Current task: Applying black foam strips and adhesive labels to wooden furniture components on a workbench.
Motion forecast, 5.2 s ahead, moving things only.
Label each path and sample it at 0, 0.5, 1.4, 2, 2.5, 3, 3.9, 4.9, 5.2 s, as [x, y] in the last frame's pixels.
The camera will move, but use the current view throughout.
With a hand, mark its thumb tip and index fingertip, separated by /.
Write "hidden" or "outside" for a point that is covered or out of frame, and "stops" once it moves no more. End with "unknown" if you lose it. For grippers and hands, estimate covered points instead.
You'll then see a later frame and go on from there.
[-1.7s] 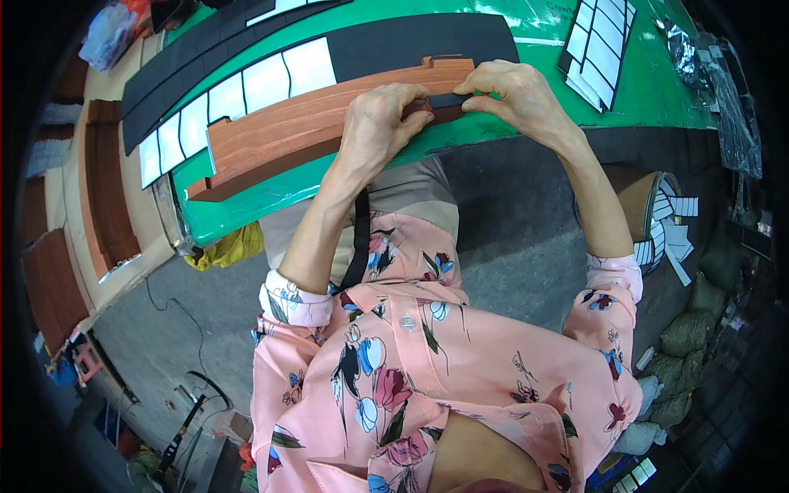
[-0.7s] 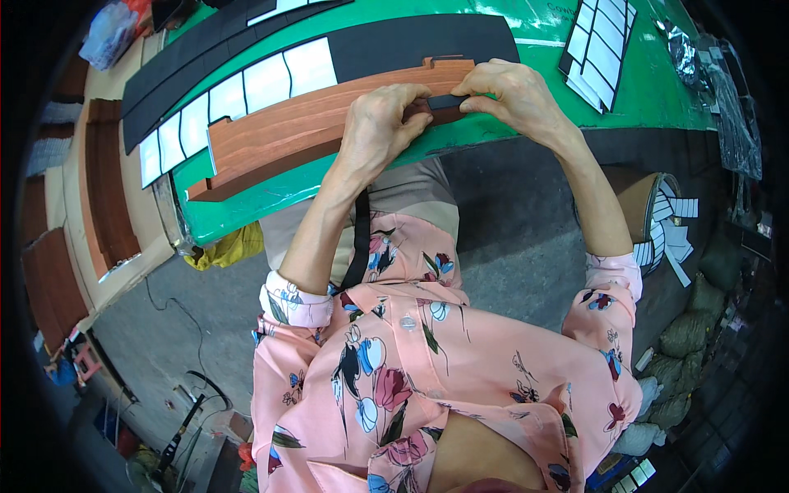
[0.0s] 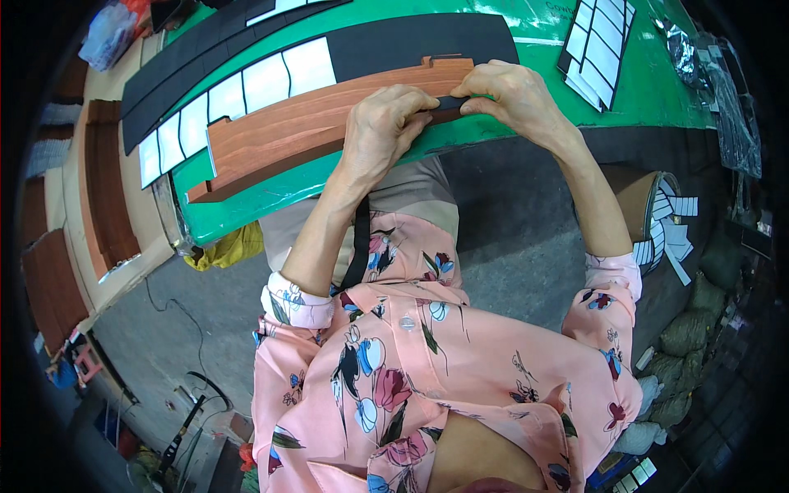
small black foam pad: [449, 104] [455, 105] [469, 107] [453, 108] [454, 112] [452, 113] [478, 94] [454, 110] [454, 110]
left hand: [426, 120]/[431, 103] [424, 124]/[433, 106] [449, 122]/[450, 113] [439, 125]/[437, 101] [439, 127]/[438, 105] [440, 127]/[438, 105] [432, 126]/[433, 100] stops
right hand: [466, 109]/[460, 92] [473, 121]/[465, 94] [472, 118]/[469, 97] [470, 120]/[469, 95] [476, 122]/[477, 103] [469, 114]/[471, 110] [494, 92]/[494, 90] [472, 108]/[473, 106] [472, 107]/[472, 105]

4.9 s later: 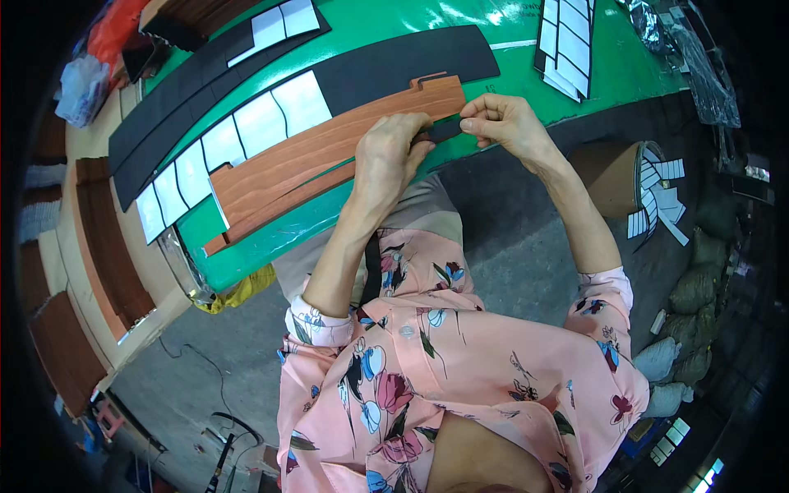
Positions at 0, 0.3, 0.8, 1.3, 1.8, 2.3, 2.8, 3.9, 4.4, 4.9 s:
reddish-brown notched wooden panel: [329, 180] [329, 180] [330, 176] [329, 175] [326, 173] [331, 174] [331, 185] [350, 193] stops
left hand: [427, 148]/[424, 123] [427, 148]/[427, 125] [430, 145]/[426, 126] [427, 145]/[423, 127] [428, 143]/[421, 123] [429, 145]/[428, 128] [432, 154]/[442, 131] [243, 263]/[222, 258] [240, 268]/[222, 260] [232, 268]/[217, 259]
right hand: [462, 123]/[461, 120] [461, 123]/[461, 120] [467, 118]/[463, 114] [470, 129]/[462, 107] [455, 137]/[450, 119] [456, 140]/[448, 112] [471, 140]/[459, 123] [322, 83]/[321, 79] [369, 103]/[342, 108] [369, 104]/[343, 102]

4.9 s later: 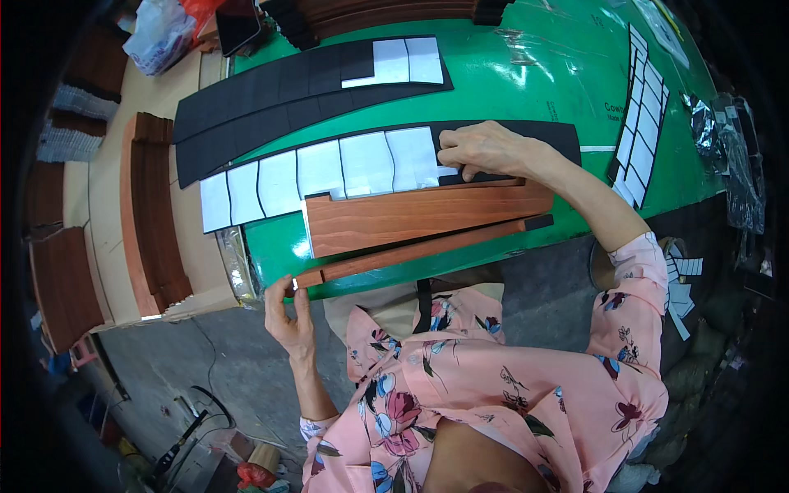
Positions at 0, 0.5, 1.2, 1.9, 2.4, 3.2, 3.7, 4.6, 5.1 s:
small black foam pad: [451, 173] [425, 147] [413, 128] [332, 148] [314, 239] [358, 233] [343, 280] [328, 278] [328, 278]
left hand: [300, 289]/[288, 277] [300, 288]/[287, 276] [313, 232]/[303, 207] [328, 157]/[327, 155] [308, 230]/[320, 229] [264, 253]/[259, 226] [325, 279]/[311, 261] [332, 285]/[319, 266] [332, 287]/[319, 267]
right hand: [467, 173]/[446, 164] [440, 172]/[437, 145] [428, 138]/[426, 130] [434, 125]/[425, 105] [349, 251]/[331, 239] [383, 235]/[366, 227] [357, 289]/[347, 273] [340, 287]/[327, 276] [341, 286]/[326, 277]

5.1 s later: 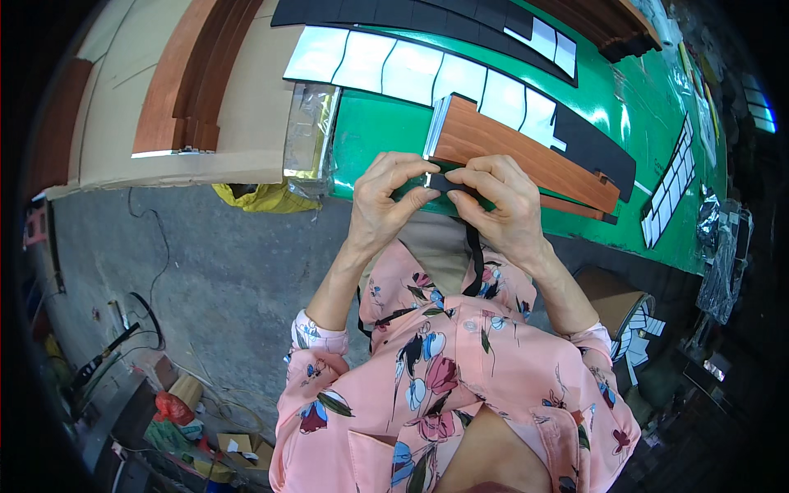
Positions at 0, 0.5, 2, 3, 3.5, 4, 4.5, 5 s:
reddish-brown notched wooden panel: [545, 201] [545, 201] [525, 195] [515, 195] [520, 195] [521, 167] [525, 186] [514, 179]
small black foam pad: [609, 219] [609, 219] hidden [585, 215] [602, 210] [604, 211] [607, 212] [595, 203]
small black foam pad: [443, 182] [442, 182] [427, 174] [415, 177] [416, 150] [415, 156] [414, 161] [429, 167]
right hand: [457, 196]/[456, 177] [456, 196]/[456, 177] [621, 193]/[635, 176] [604, 214]/[601, 208] [609, 218]/[606, 213] [615, 192]/[605, 191] [610, 214]/[623, 189] [622, 205]/[610, 177]

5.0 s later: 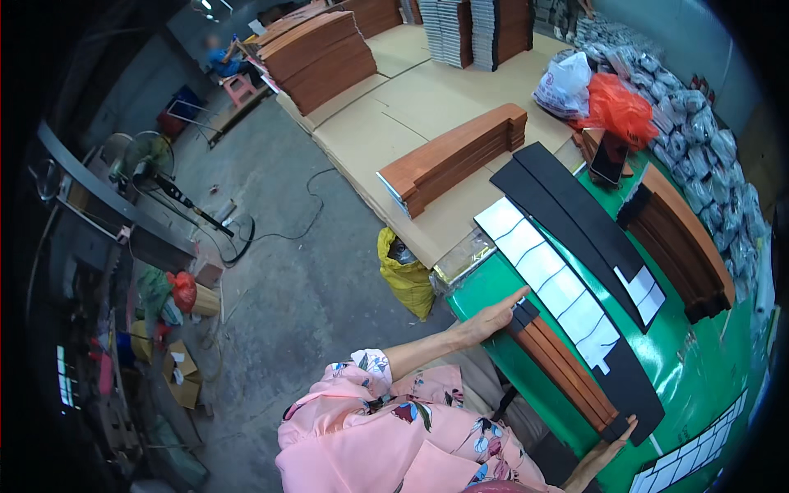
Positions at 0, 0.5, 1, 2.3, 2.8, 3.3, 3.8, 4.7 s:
reddish-brown notched wooden panel: [561, 376] [569, 374] [565, 371] [557, 372] [605, 342] [717, 230] [707, 217] [694, 216]
small stack of notched wooden panels: [571, 367] [577, 367] [573, 365] [547, 380] [596, 348] [706, 243] [698, 230] [686, 226]
small black foam pad: [610, 434] [617, 434] [613, 430] [598, 444] [683, 389] [745, 319] [740, 291] [732, 296]
small black foam pad: [514, 327] [523, 324] [512, 319] [501, 322] [579, 253] [645, 176] [643, 170] [643, 186]
left hand: [510, 314]/[525, 289] [521, 299]/[535, 295] [521, 297]/[528, 285] [513, 295]/[509, 307] [537, 273]/[536, 234] [656, 159]/[653, 161] [656, 156]/[651, 159] [650, 165]/[645, 173]
right hand: [629, 441]/[636, 419] [637, 437]/[639, 417] [637, 433]/[638, 421] [622, 440]/[610, 435] [661, 424]/[666, 410] [756, 316]/[749, 310] [749, 288]/[742, 286] [746, 296]/[737, 292]

